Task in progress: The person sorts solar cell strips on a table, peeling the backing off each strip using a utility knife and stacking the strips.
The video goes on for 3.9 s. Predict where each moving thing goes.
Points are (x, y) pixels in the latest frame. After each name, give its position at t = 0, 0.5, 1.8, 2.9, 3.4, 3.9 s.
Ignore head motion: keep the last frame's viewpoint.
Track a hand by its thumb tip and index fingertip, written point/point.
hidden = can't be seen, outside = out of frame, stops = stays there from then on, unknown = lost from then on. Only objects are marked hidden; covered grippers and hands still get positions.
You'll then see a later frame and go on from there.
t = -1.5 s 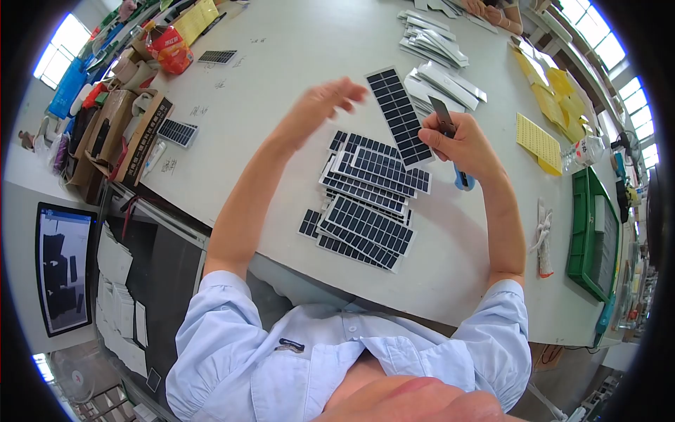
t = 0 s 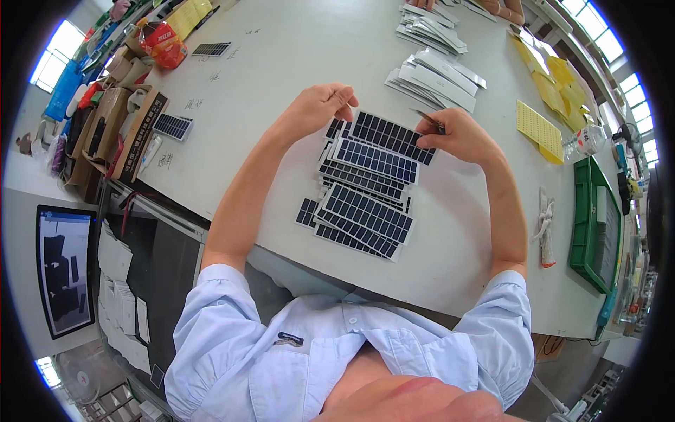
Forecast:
blue-handled utility knife: (437, 127) (509, 130) (423, 142) (430, 125) (462, 96) (446, 118)
dark solar cell strip with white back: (392, 137) (440, 76) (442, 78) hidden hidden hidden
dark solar cell strip with white back: (378, 161) (378, 161) (379, 151) (380, 123) (411, 94) (440, 76)
left hand: (352, 95)/(351, 106) (339, 131)/(339, 115) (355, 131)/(345, 125) (348, 106)/(346, 102) (350, 107)/(346, 99) (354, 138)/(352, 126)
right hand: (419, 145)/(421, 139) (459, 93)/(462, 89) (406, 153)/(411, 143) (413, 131)/(414, 122) (442, 100)/(442, 99) (430, 123)/(432, 116)

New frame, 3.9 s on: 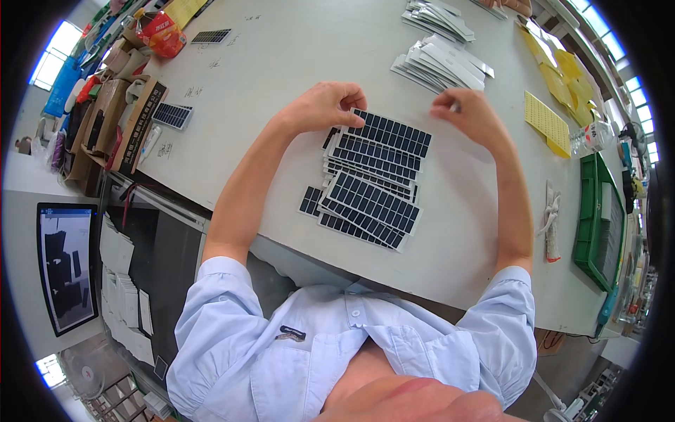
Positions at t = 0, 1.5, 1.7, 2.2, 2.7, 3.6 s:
blue-handled utility knife: (455, 107) (445, 107) (451, 103) hidden hidden (467, 87)
dark solar cell strip with white back: (390, 133) (402, 109) (402, 108) (409, 118) (394, 110) (378, 116)
left hand: (359, 125)/(357, 112) (376, 111)/(379, 80) (385, 117)/(393, 90) (390, 127)/(393, 107) (379, 120)/(383, 102) (375, 114)/(373, 95)
right hand: (438, 111)/(440, 103) (426, 117)/(426, 112) (423, 101)/(420, 101) (425, 104)/(425, 94) (420, 109)/(419, 103) (436, 80)/(441, 95)

